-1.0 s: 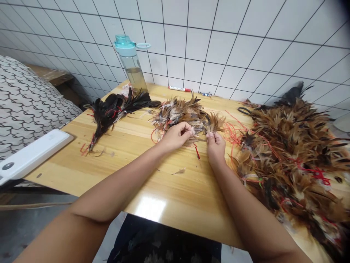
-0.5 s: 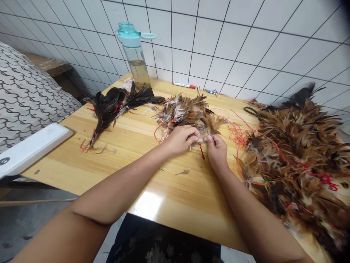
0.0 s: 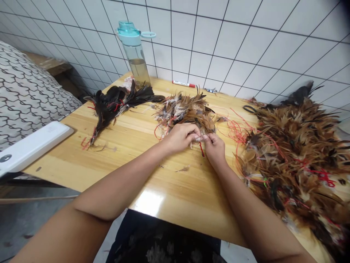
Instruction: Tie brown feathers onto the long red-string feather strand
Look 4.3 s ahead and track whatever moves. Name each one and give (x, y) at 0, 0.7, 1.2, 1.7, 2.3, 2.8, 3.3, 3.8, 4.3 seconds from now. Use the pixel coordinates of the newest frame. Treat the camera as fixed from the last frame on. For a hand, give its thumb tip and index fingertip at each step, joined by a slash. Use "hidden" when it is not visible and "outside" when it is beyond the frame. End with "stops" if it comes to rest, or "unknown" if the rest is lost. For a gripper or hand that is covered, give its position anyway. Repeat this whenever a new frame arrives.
small bunch of brown feathers: (207, 126) (203, 126) (214, 123) (215, 123) (211, 124) (206, 125) (205, 125) (202, 125) (213, 123)
left hand: (196, 135)/(199, 138) (196, 134)/(198, 135) (190, 128)/(193, 129) (185, 135)/(188, 135) (189, 133)/(189, 135) (195, 134)/(196, 136) (195, 132)/(195, 134) (198, 136)/(195, 139) (185, 122)/(189, 120)
right hand: (204, 136)/(201, 141) (198, 138)/(197, 143) (210, 130)/(208, 136) (211, 130)/(207, 137) (207, 132)/(204, 139) (202, 136)/(200, 141) (200, 136)/(197, 140) (196, 138)/(196, 143) (207, 130)/(206, 136)

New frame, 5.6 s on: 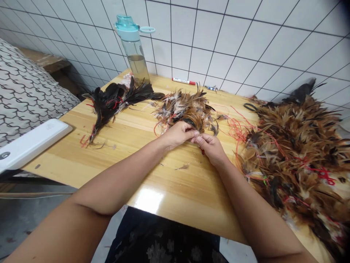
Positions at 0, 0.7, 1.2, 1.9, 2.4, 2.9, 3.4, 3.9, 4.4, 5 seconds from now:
small bunch of brown feathers: (196, 123) (216, 119) (212, 120) (208, 122) (203, 124) (217, 119) (216, 119) (213, 121) (208, 122) (214, 120)
left hand: (202, 135)/(195, 139) (189, 136)/(188, 136) (189, 134)/(190, 136) (192, 134)/(191, 136) (193, 132)/(191, 134) (194, 130)/(195, 131) (195, 133)/(194, 135) (194, 132)/(195, 134) (197, 132)/(196, 135) (197, 131)/(197, 127)
right hand: (195, 136)/(192, 143) (211, 126)/(209, 134) (208, 127)/(206, 137) (203, 133)/(199, 139) (200, 135)/(197, 141) (211, 126)/(207, 134) (211, 127)/(207, 134) (208, 130)/(204, 134) (202, 133)/(199, 138) (208, 128)/(206, 135)

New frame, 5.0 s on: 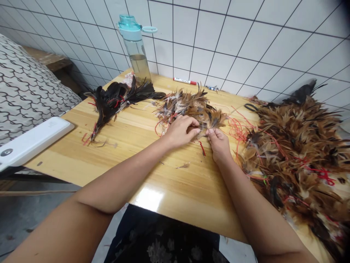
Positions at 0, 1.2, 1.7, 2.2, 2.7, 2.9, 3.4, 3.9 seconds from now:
small bunch of brown feathers: (214, 120) (210, 121) (215, 121) (232, 118) (227, 119) (220, 119) stops
left hand: (197, 130)/(198, 126) (198, 132)/(197, 134) (192, 125)/(194, 124) (200, 135)/(200, 135) (202, 134)/(203, 137) (198, 131)/(201, 133) (198, 128)/(199, 128) (202, 139)/(201, 135)
right hand: (209, 127)/(207, 134) (203, 133)/(203, 139) (208, 128)/(206, 134) (225, 123)/(218, 129) (221, 126)/(216, 132) (214, 129)/(210, 133) stops

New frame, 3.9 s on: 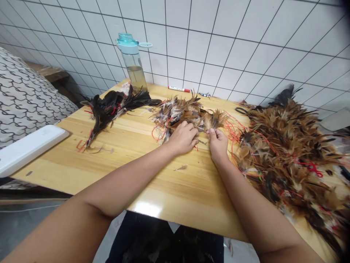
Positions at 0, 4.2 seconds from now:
small bunch of brown feathers: (215, 121) (232, 120)
left hand: (198, 140)/(197, 137) (200, 127)/(200, 130)
right hand: (210, 129)/(207, 133) (225, 126)/(219, 130)

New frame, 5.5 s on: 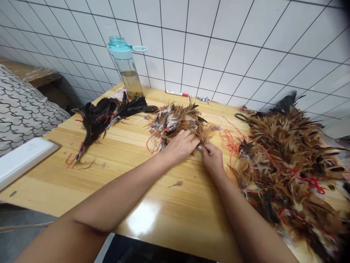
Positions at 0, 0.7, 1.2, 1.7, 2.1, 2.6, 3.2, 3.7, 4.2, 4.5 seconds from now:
small bunch of brown feathers: (205, 134) (218, 131) (214, 132) (208, 134) (205, 136) (209, 134) (203, 138) (203, 137) (203, 133) (203, 134)
left hand: (197, 147)/(195, 145) (193, 137)/(195, 137) (192, 136)/(192, 139) (197, 141)/(196, 142) (199, 144)/(198, 143) (198, 141)/(198, 144) (197, 145)/(196, 151) (199, 147)/(198, 150) (199, 143)/(193, 150) (199, 144)/(199, 145)
right hand: (199, 146)/(201, 154) (213, 137)/(208, 142) (208, 139)/(205, 143) (201, 143)/(201, 148) (197, 146)/(199, 150) (202, 144)/(203, 149) (200, 148)/(198, 148) (200, 149)/(198, 150) (198, 147)/(199, 153) (201, 146)/(198, 153)

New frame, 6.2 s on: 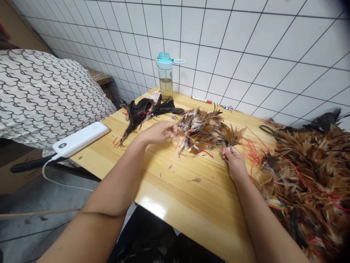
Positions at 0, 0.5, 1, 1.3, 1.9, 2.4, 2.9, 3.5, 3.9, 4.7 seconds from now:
thin red string: (175, 137) (175, 137) (168, 114) (170, 121) (171, 142) (171, 142) (171, 142) (171, 142) (171, 142) (172, 137)
left hand: (173, 136)/(175, 135) (169, 137)/(171, 138) (159, 114)/(159, 113) (162, 120)/(168, 117) unknown

